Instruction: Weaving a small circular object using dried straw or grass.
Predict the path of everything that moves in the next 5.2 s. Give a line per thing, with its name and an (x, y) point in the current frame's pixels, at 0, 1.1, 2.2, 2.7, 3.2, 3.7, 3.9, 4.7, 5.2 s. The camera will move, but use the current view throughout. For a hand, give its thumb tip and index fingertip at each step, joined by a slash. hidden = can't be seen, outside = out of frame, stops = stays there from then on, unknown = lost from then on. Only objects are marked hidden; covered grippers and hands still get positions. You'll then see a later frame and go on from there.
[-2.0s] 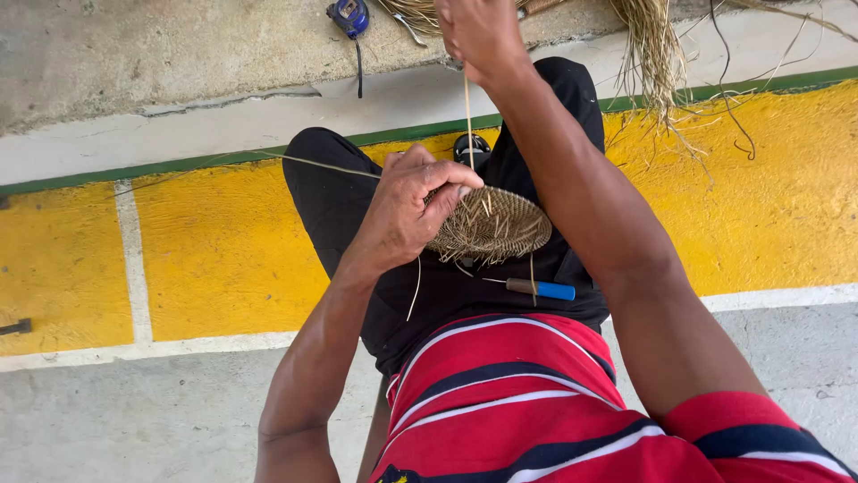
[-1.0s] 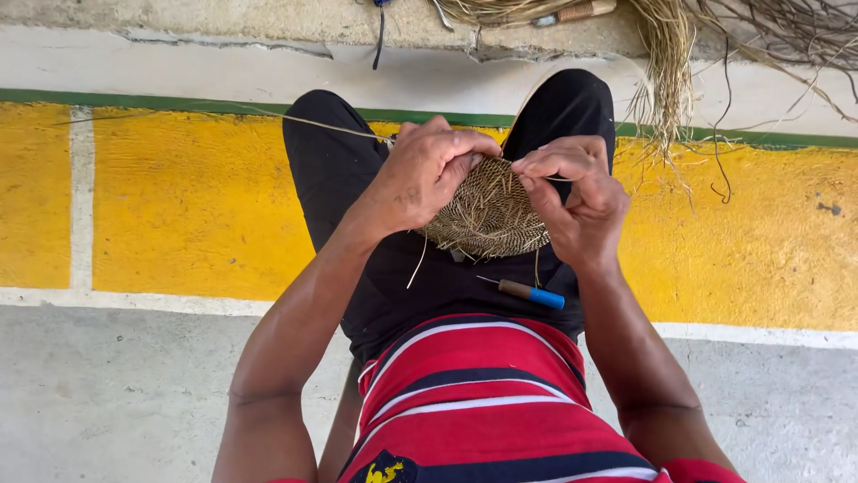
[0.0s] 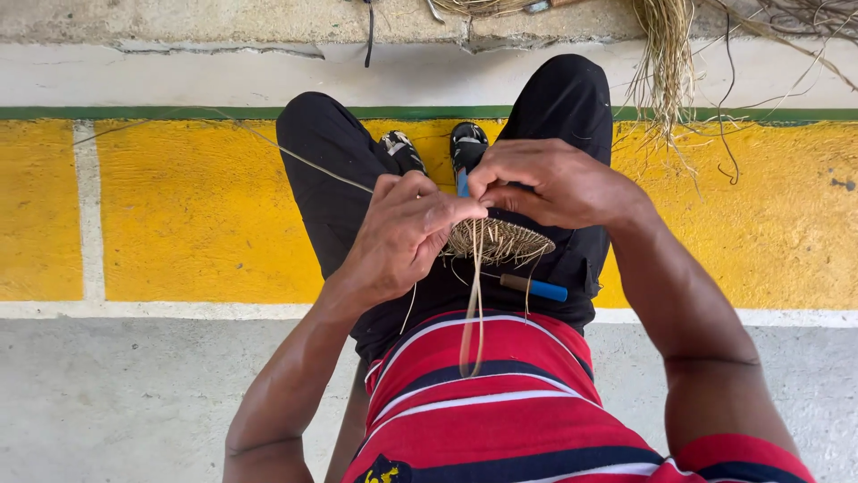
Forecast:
round woven straw disc: (480, 237) (450, 246) (475, 209) (474, 206) (480, 213) (480, 209) (478, 207) (472, 210) (469, 213)
thin straw stitching strand: (472, 322) (527, 169) (503, 109) (510, 105) (513, 101) (516, 97) (551, 104) (673, 154) (552, 140)
left hand: (459, 228)/(483, 212) (476, 308)/(439, 297) (489, 181)/(507, 160) (490, 178)/(512, 166) (480, 172)/(499, 153) (479, 171)/(504, 158) (482, 169)/(506, 158) (495, 170)/(512, 154) (492, 181)/(509, 164)
right hand: (484, 194)/(479, 184) (502, 277)/(514, 264) (513, 162)/(531, 172) (522, 44)/(522, 55) unknown

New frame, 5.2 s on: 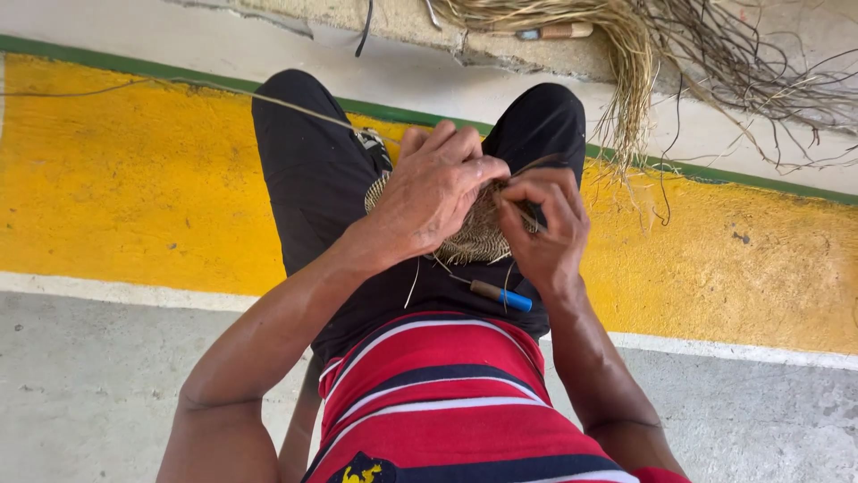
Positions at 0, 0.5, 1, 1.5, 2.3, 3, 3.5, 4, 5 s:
round woven straw disc: (456, 215) (461, 244) (465, 251) (477, 230) (465, 213) (464, 206) (468, 216) (466, 205) (462, 207)
thin straw stitching strand: (550, 160) (526, 303) (502, 294) (533, 206) (539, 234) (548, 184) (531, 120) (543, 113) (546, 109)
left hand: (484, 188)/(504, 174) (476, 247)/(509, 223) (483, 258)/(490, 239) (493, 209)/(492, 201) (497, 175)/(519, 173) (501, 172)/(518, 169) (499, 178)/(514, 183) (488, 154)/(500, 156) (490, 157)/(508, 153)
right hand: (502, 197)/(513, 191) (514, 224)/(503, 208) (504, 233)/(504, 228) (515, 176)/(515, 172) (524, 141)/(522, 136) (545, 125)/(532, 102) outside (843, 89)/(839, 83) (507, 169)/(515, 164)

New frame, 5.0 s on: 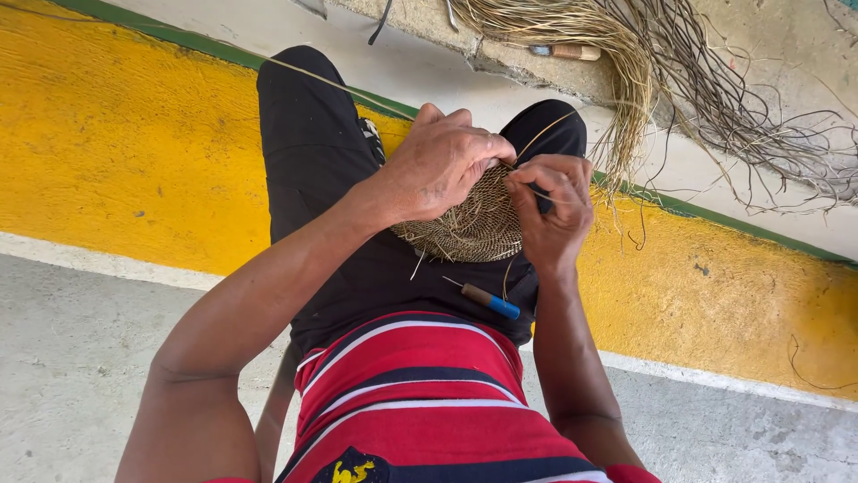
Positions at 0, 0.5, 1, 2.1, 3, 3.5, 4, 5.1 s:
round woven straw disc: (459, 211) (458, 210) (457, 208) (473, 228) (481, 222) (460, 219) (457, 218) (479, 246)
thin straw stitching strand: (550, 126) (551, 128) (562, 146) (509, 221) (565, 185) (600, 162) (593, 116) (527, 253)
left hand: (491, 165)/(508, 164) (490, 171)/(509, 164) (493, 178)/(513, 166) (472, 198)/(508, 183) (486, 171)/(494, 150) (467, 177)/(486, 162) (468, 178)/(485, 164) (463, 230)/(501, 216)
right hand: (505, 179)/(515, 175) (504, 181)/(517, 178) (506, 185)/(516, 182) (522, 145)/(509, 136) unknown

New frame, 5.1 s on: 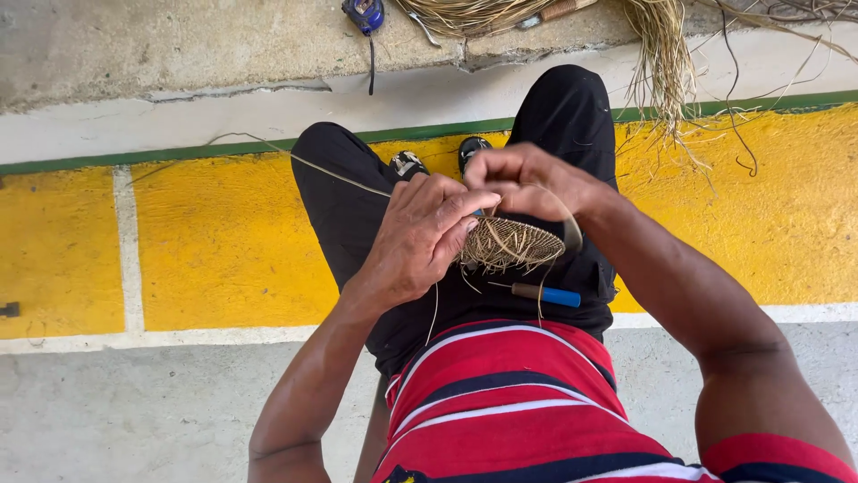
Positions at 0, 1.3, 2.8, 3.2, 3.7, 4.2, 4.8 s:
round woven straw disc: (491, 239) (489, 223) (457, 255) (452, 258) (454, 249) (479, 226) (478, 213)
thin straw stitching strand: (570, 221) (443, 72) (486, 117) (486, 130) (487, 123) (454, 109) (487, 90)
left hand: (474, 228)/(498, 203) (467, 192)/(483, 178) (469, 289)/(423, 281) (478, 281)/(430, 269) (488, 278)/(443, 275) (480, 206)/(478, 191) (487, 173)/(482, 166)
right hand: (491, 187)/(481, 187) (465, 91)/(496, 116) (518, 279)/(514, 265) (516, 276)/(512, 264) (511, 274)/(506, 261) (514, 211)/(514, 188) (496, 134)/(494, 154)

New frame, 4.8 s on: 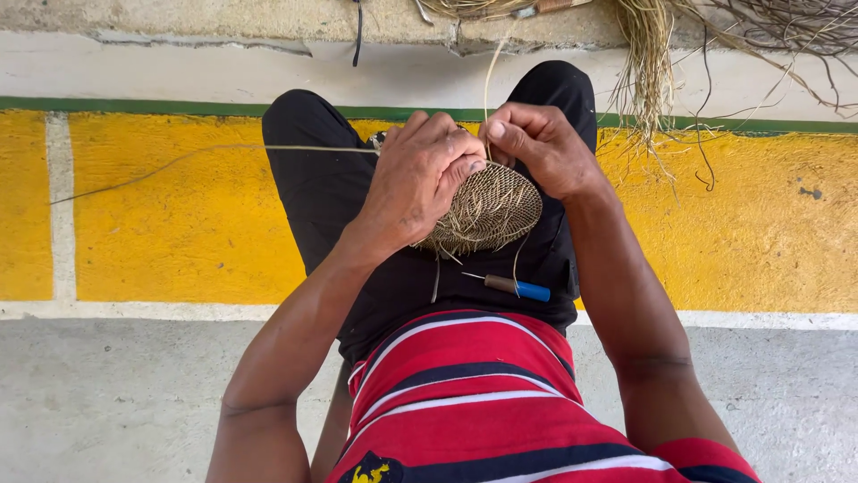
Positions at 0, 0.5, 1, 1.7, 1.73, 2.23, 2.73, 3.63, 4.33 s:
round woven straw disc: (469, 205) (466, 204) (462, 205) (458, 206) (459, 206) (456, 235) (459, 224) (468, 210) (462, 206)
thin straw stitching strand: (489, 78) (513, 127) (509, 104) (574, 98) (575, 99) (549, 267) (506, 143) (512, 110) (513, 81)
left hand: (483, 164)/(478, 157) (481, 161)/(483, 154) (473, 161)/(494, 152) (475, 161)/(494, 153) (476, 161)/(493, 153) (470, 216)/(491, 189) (477, 202)/(479, 188) (479, 163)/(490, 157) (471, 154)/(492, 141)
right hand: (493, 125)/(488, 146) (564, 86)/(551, 96) (525, 165)/(540, 146) (494, 167)/(496, 163) (492, 168)/(495, 164) (493, 214)/(486, 202) (515, 139)/(500, 130) outside (508, 160)/(514, 153)

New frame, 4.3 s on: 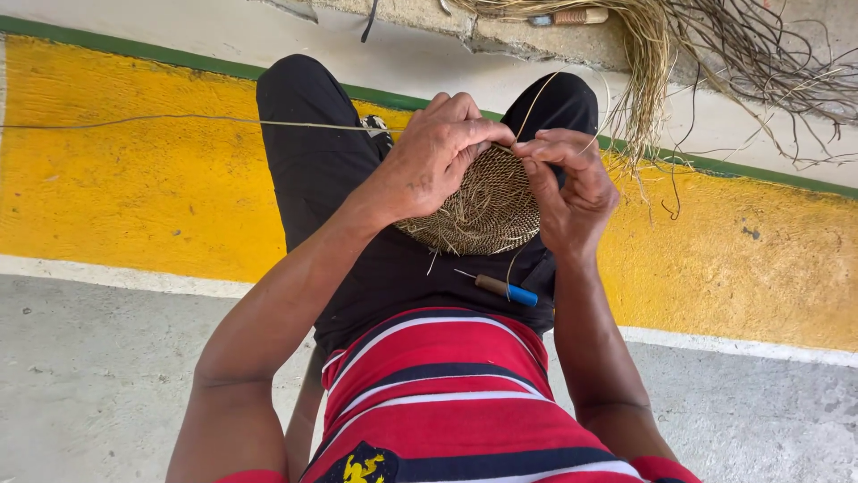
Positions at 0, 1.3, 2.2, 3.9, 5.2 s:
round woven straw disc: (468, 199) (473, 230) (471, 234) (494, 211) (475, 209)
thin straw stitching strand: (547, 83) (593, 222) (533, 292) (626, 112) (571, 126)
left hand: (485, 149)/(510, 140) (493, 217)/(505, 192) (488, 227)/(489, 215) (499, 153)/(523, 149) (488, 161)/(513, 156)
right hand: (524, 160)/(535, 154) (544, 211)/(539, 201) (506, 221)/(505, 217) (757, 55)/(711, 87) (506, 178)/(518, 172)

